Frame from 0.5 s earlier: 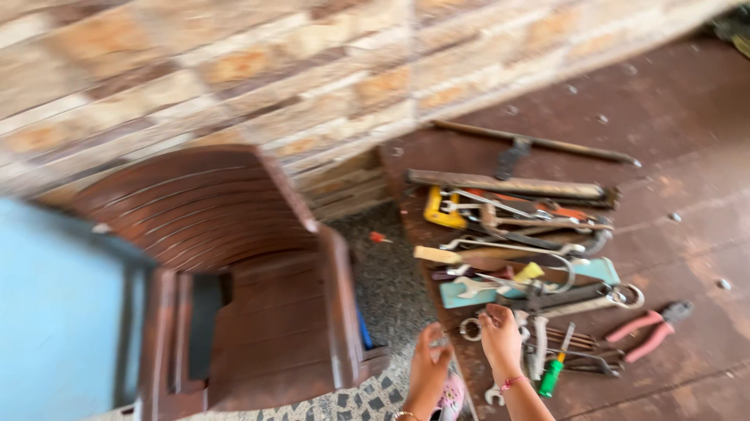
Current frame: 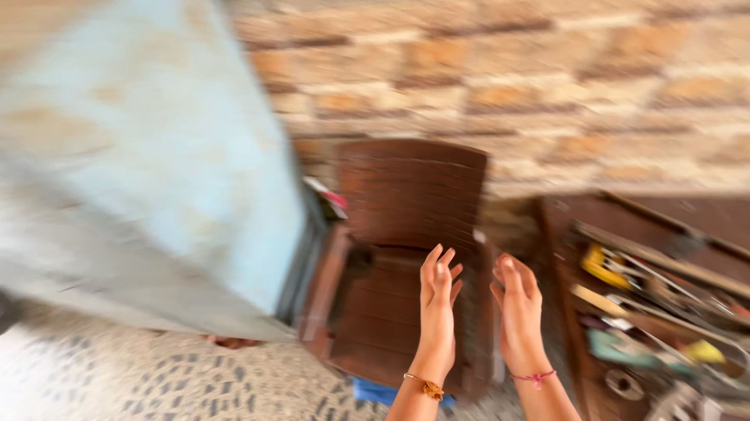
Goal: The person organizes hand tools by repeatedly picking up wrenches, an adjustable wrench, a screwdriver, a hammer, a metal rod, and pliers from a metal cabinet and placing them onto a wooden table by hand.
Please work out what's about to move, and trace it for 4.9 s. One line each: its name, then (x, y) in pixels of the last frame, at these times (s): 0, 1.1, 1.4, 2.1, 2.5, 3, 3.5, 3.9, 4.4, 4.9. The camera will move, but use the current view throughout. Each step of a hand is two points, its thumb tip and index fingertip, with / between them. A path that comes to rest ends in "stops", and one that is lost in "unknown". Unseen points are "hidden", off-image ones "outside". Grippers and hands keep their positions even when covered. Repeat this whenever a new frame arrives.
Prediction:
left hand: (439, 264)/(439, 247) outside outside outside outside outside outside outside outside outside
right hand: (509, 263)/(501, 256) outside outside outside outside outside outside outside outside outside

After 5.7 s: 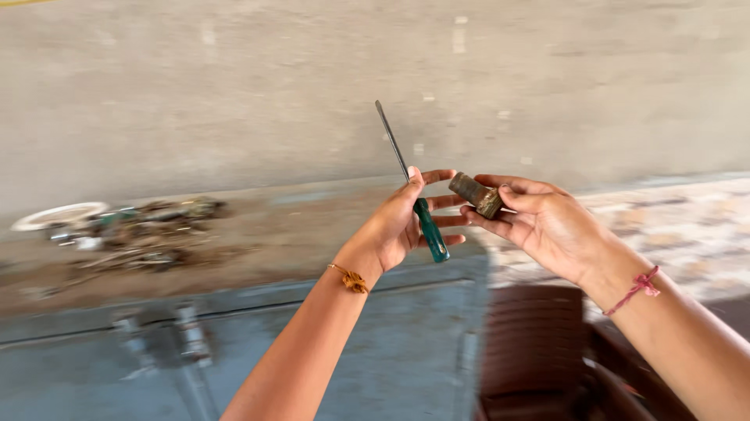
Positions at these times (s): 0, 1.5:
long screwdriver with teal handle: (411, 185) outside
rusty threaded pipe fitting: (476, 194) outside
left hand: (413, 161)/(454, 175) outside
right hand: (504, 187)/(476, 186) outside

